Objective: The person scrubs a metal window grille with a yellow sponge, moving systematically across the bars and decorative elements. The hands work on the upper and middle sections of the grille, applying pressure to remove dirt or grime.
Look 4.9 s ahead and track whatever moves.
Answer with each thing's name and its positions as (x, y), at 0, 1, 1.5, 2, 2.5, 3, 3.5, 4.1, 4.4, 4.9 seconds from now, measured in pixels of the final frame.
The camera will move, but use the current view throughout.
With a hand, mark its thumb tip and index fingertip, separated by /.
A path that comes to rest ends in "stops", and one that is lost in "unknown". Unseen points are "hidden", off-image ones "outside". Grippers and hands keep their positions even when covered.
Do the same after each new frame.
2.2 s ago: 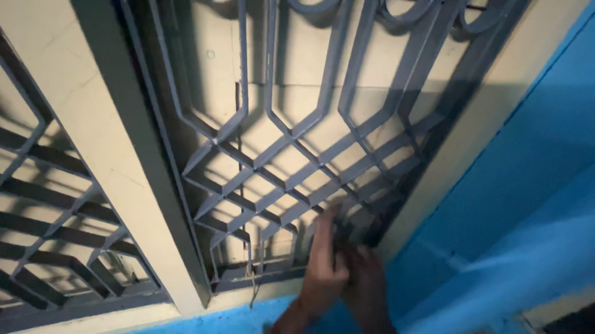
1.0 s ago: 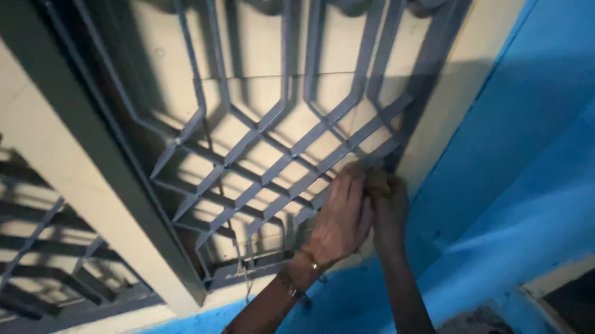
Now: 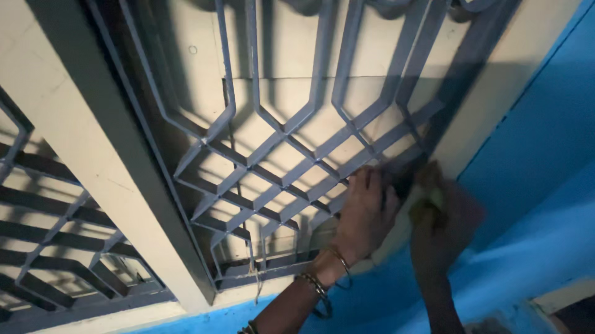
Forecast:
yellow scrubbing sponge: (431, 199) (402, 184) (402, 208) (392, 165) (408, 178) (401, 202) (384, 186) (362, 166) (350, 156) (345, 160)
left hand: (391, 194)/(387, 176) (389, 200)/(384, 167) (396, 217)/(385, 171) (381, 229)/(378, 181) (381, 219)/(375, 168) (385, 220)/(385, 175) (403, 237)/(409, 203) (409, 263)/(414, 229) (385, 221)/(397, 178) (362, 233)/(373, 195)
right hand: (430, 201)/(428, 177) (374, 189)/(405, 175) (394, 224)/(400, 207) (380, 187)/(398, 163) (408, 192)/(423, 166) (393, 228)/(399, 197) (377, 212)/(385, 194) (371, 233)/(382, 212) (354, 190)/(364, 170) (347, 190)/(357, 170)

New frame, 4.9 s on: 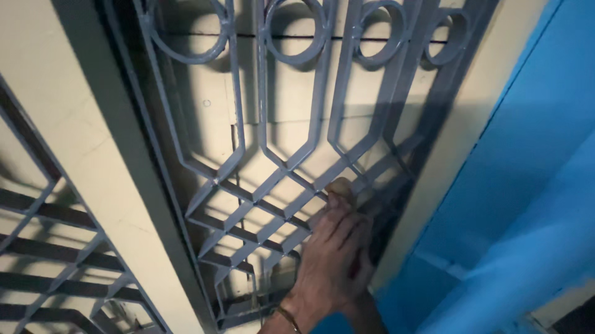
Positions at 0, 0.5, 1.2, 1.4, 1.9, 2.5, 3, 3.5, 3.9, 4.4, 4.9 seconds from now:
yellow scrubbing sponge: (340, 190) (333, 185) (322, 176) (321, 160) (312, 175) (298, 134) (297, 164) (284, 112) (300, 103) (294, 93) (287, 83)
left hand: (364, 260)/(371, 222) (345, 210)/(344, 173) (359, 235)/(361, 200) (365, 220)/(368, 188) (354, 241)/(350, 225) (360, 210)/(350, 170) (322, 239)/(321, 209) (303, 198)/(293, 136) (342, 195)/(336, 114) (314, 96)/(288, 21) (275, 95)/(270, 21)
right hand: (345, 219)/(352, 199) (329, 197)/(336, 177) (354, 201)/(342, 181) (356, 205)/(347, 186) (333, 224)/(317, 205) (321, 192)/(325, 157) (278, 223)/(279, 189) (269, 176)/(272, 149) (293, 151)/(302, 115) (286, 87)/(280, 46) (296, 91)/(280, 46)

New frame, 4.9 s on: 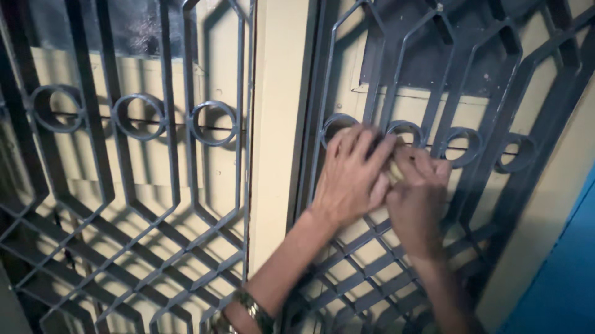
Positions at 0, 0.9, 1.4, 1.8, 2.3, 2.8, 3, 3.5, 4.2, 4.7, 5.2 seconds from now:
yellow scrubbing sponge: (394, 170) (395, 125) (395, 114) (410, 159) (394, 138) (398, 136) (406, 141) (422, 199) (449, 157) (449, 153) (553, 123)
left hand: (384, 176)/(391, 134) (381, 135)/(378, 85) (374, 138)/(381, 89) (376, 139)/(376, 84) (379, 138)/(379, 86) (376, 137)/(380, 85) (375, 141)/(379, 88) (372, 137)/(381, 86) (432, 154)/(445, 108) (431, 150)/(445, 107) (427, 149)/(448, 106)
right hand: (400, 176)/(393, 147) (401, 144)/(399, 104) (408, 141)/(403, 107) (416, 154)/(421, 140) (394, 153)/(390, 138) (408, 149)/(396, 130) (407, 160)/(397, 145) (434, 185)/(429, 167) (462, 185)/(448, 151) (460, 177)/(454, 147) (549, 151)/(551, 131)

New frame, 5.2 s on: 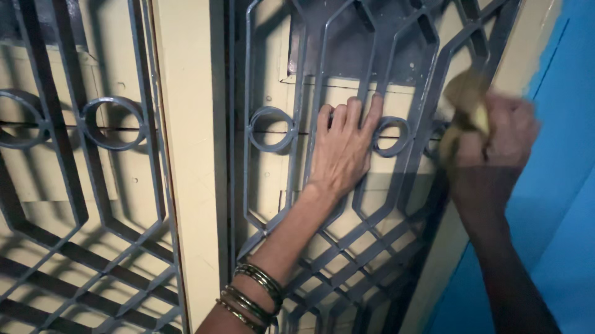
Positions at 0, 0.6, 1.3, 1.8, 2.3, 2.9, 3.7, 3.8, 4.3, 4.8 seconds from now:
yellow scrubbing sponge: (467, 109) (387, 119) (394, 140) (398, 133) (389, 164) (432, 151) (466, 124) (466, 123) (435, 146) (434, 144)
left hand: (362, 140)/(377, 96) (368, 141)/(378, 93) (365, 131)/(374, 91) (365, 131)/(372, 87) (372, 134)/(375, 95) (361, 137)/(382, 108) (357, 138)/(381, 108) (356, 140)/(380, 109) (357, 140)/(383, 109) (407, 154)/(426, 107)
right hand: (465, 136)/(467, 117) (382, 149)/(395, 121) (418, 168)/(398, 147) (410, 148)/(397, 131) (388, 162)/(386, 153) (452, 132)/(442, 131) (457, 151)/(431, 136) (463, 151)/(439, 132) (432, 173)/(435, 141) (450, 131)/(450, 125)

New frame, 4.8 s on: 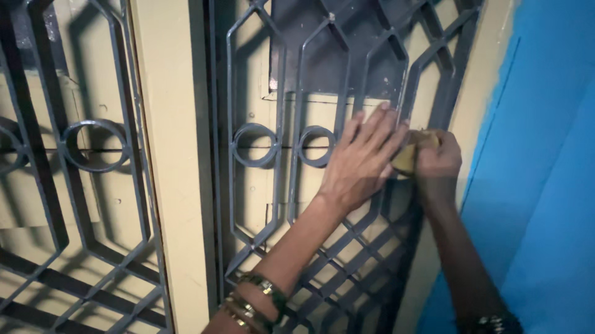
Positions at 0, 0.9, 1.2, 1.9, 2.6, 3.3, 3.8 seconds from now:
yellow scrubbing sponge: (412, 153) (414, 87) (416, 128) (421, 98) (392, 187) (429, 80) (468, 42)
left hand: (387, 164)/(402, 120) (387, 162)/(389, 108) (396, 147)/(408, 91) (383, 141)/(407, 92) (378, 142)/(410, 91) (407, 135)/(422, 82) (407, 129)/(422, 79)
right hand: (426, 140)/(426, 135) (423, 106)/(417, 79) (434, 131)/(416, 114) (411, 124)/(407, 90) (397, 204)/(384, 187) (423, 94)/(430, 75) (468, 62)/(471, 42)

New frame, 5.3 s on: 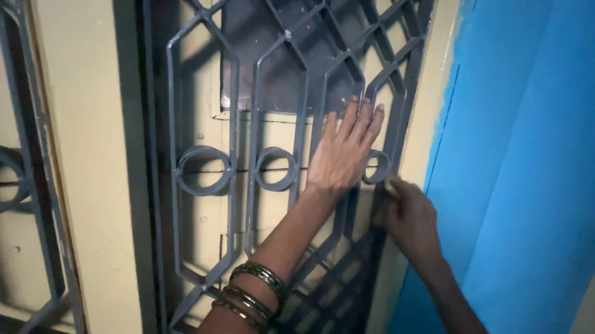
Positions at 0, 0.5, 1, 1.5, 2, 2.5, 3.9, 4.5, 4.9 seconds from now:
yellow scrubbing sponge: (388, 197) (392, 172) (397, 147) (376, 150) (372, 73) hidden (381, 40) (323, 55) (315, 113)
left hand: (365, 145)/(378, 104) (369, 144)/(378, 105) (366, 148)/(382, 107) (365, 146)/(378, 101) (361, 146)/(371, 102) (365, 153)/(372, 104) (314, 102)/(311, 52) (305, 96)/(300, 46) (293, 106)/(298, 54)
right hand: (395, 198)/(396, 180) (383, 133)/(378, 111) (400, 135)/(390, 121) (382, 150)/(375, 128) (374, 103)/(369, 73) (367, 156)/(360, 145) (396, 62)/(387, 21) (314, 110)/(313, 69) (325, 157)/(314, 118)

